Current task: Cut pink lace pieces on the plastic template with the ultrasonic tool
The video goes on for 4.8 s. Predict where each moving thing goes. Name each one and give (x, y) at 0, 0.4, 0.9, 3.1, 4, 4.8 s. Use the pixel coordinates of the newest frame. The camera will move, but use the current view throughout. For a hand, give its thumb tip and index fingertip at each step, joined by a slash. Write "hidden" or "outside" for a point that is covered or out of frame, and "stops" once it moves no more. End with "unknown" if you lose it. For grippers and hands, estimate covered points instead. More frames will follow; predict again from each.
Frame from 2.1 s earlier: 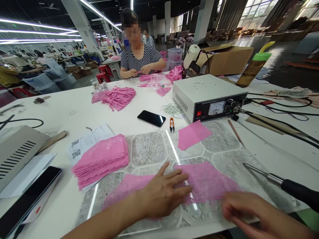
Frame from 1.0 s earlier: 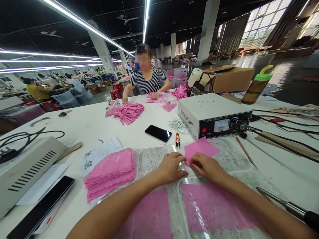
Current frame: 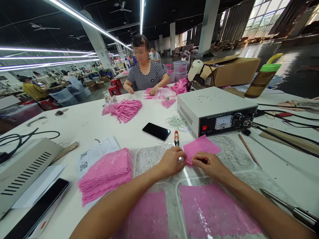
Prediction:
plain pink fabric piece: (201, 147) (201, 147) (202, 147) outside (214, 204) (217, 208)
plain pink fabric piece: hidden hidden hidden (130, 235) (154, 218) (154, 218)
left hand: (186, 162)/(188, 160) (189, 159)/(192, 160) (189, 158)/(193, 160) (110, 228)/(117, 232) (200, 196)/(205, 178) (195, 194)/(203, 179)
right hand: (193, 160)/(195, 166) (192, 160)/(194, 167) (191, 159)/(195, 164) outside (228, 197)/(230, 199) (240, 211)/(237, 207)

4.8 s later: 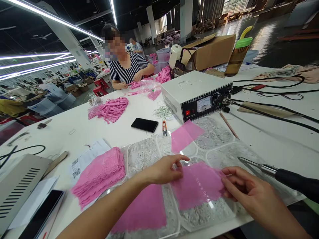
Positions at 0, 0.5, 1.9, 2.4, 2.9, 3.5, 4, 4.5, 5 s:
left hand: (182, 176)/(189, 161) (176, 174)/(189, 169) (174, 173)/(175, 179) (173, 168)/(175, 175) (189, 212)/(188, 200) (182, 197)/(184, 204) (179, 192)/(182, 201) (180, 194)/(183, 196) (178, 198)/(184, 199)
right hand: (220, 180)/(220, 177) (225, 179)/(222, 177) (232, 173)/(235, 180) (234, 173)/(238, 182) (233, 177)/(237, 183) (237, 180)/(252, 195) (240, 182)/(253, 196) (217, 168)/(216, 174) (210, 163)/(210, 169)

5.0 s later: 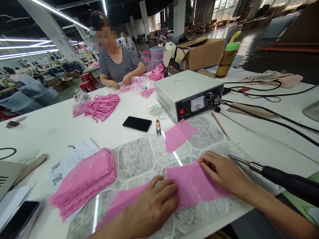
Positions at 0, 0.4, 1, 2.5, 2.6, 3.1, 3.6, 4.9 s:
plain pink fabric piece: (192, 183) (192, 183) (196, 182) (201, 177) (201, 176) (198, 176) (197, 176) (193, 183)
left hand: (173, 201)/(179, 201) (177, 203)/(177, 205) (179, 197)/(184, 201) (211, 189)/(215, 182) (211, 190)/(218, 183) (210, 188)/(215, 181) (205, 183)/(209, 178) (210, 190)/(216, 185)
right hand: (203, 162)/(203, 168) (202, 162)/(200, 163) (237, 182)/(230, 180) (239, 187)/(229, 178) (241, 190)/(232, 184) (240, 193)/(232, 187) (241, 192)/(229, 184) (253, 195)/(247, 190)

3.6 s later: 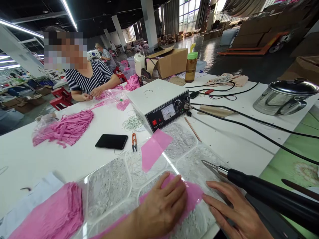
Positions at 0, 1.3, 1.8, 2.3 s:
plain pink fabric piece: (177, 194) (174, 203) stops
black ultrasonic tool with metal tip: (268, 192) (268, 192) (268, 192) (270, 185)
left hand: (182, 204)/(187, 195) (189, 210)/(194, 201) stops
right hand: (217, 205)/(205, 198) (227, 206)/(221, 202) (231, 204)/(230, 198) (266, 180)/(266, 161)

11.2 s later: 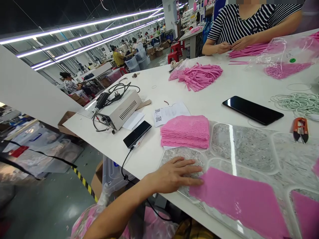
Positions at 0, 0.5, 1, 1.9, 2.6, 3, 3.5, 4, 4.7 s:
plain pink fabric piece: (240, 200) (218, 196) (197, 180) stops
black ultrasonic tool with metal tip: hidden hidden (243, 210) hidden (228, 192) (256, 186) (284, 182) (276, 179) (265, 179)
left hand: (187, 179)/(199, 183) (182, 181)/(195, 184) (182, 181)/(196, 184) (181, 181)/(194, 184) (176, 183)/(189, 187) (179, 182)/(191, 184) (204, 195)/(210, 185) (207, 197)/(210, 185) (189, 200)/(196, 190)

